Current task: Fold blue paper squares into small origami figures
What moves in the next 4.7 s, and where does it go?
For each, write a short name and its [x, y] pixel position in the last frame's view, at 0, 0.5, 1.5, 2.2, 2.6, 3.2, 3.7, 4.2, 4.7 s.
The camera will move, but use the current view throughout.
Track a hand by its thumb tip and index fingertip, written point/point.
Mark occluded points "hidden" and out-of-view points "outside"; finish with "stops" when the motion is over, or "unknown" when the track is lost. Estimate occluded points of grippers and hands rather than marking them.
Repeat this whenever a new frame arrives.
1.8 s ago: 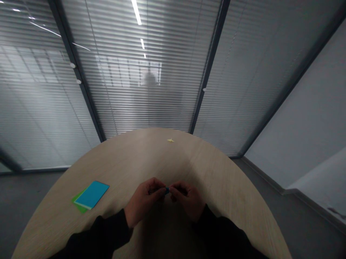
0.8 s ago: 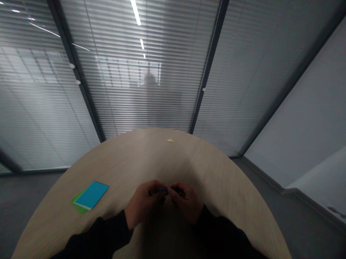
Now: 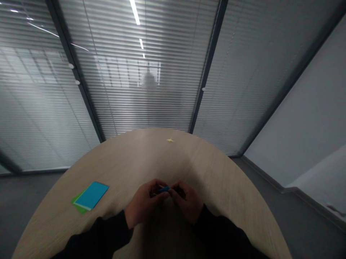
left hand: [168, 193]/[168, 190] [166, 188]/[166, 190] [166, 192]/[167, 191] [166, 187]/[165, 195] [167, 188]/[165, 197] [168, 194]/[167, 199] [171, 196]/[168, 200] [171, 195]/[170, 202] [168, 190]/[168, 195]

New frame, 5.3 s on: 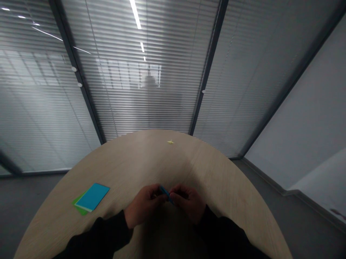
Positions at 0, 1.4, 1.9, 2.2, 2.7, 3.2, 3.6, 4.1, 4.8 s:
left hand: [169, 196]/[168, 200] [166, 195]/[166, 199] [168, 194]/[169, 200] [168, 193]/[170, 197] [167, 190]/[167, 195] [168, 195]/[166, 198] [167, 193]/[168, 187] stops
right hand: [169, 194]/[171, 197] [172, 194]/[171, 194] [173, 193]/[172, 193] [173, 191]/[171, 191] [172, 189]/[169, 187] [170, 198]/[167, 198] [171, 196]/[168, 194] [172, 195]/[170, 195] [171, 191]/[171, 188]

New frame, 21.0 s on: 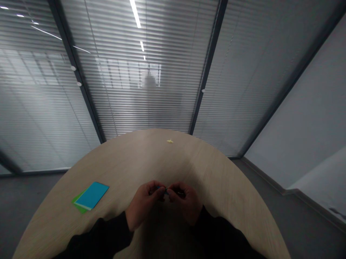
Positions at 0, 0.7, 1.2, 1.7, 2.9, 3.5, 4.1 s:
right hand: [168, 190]/[168, 192] [168, 191]/[167, 195] [168, 188]/[168, 191] [167, 194]/[166, 195] [166, 194]/[167, 199] [169, 190]/[169, 192] [168, 190]/[165, 191]

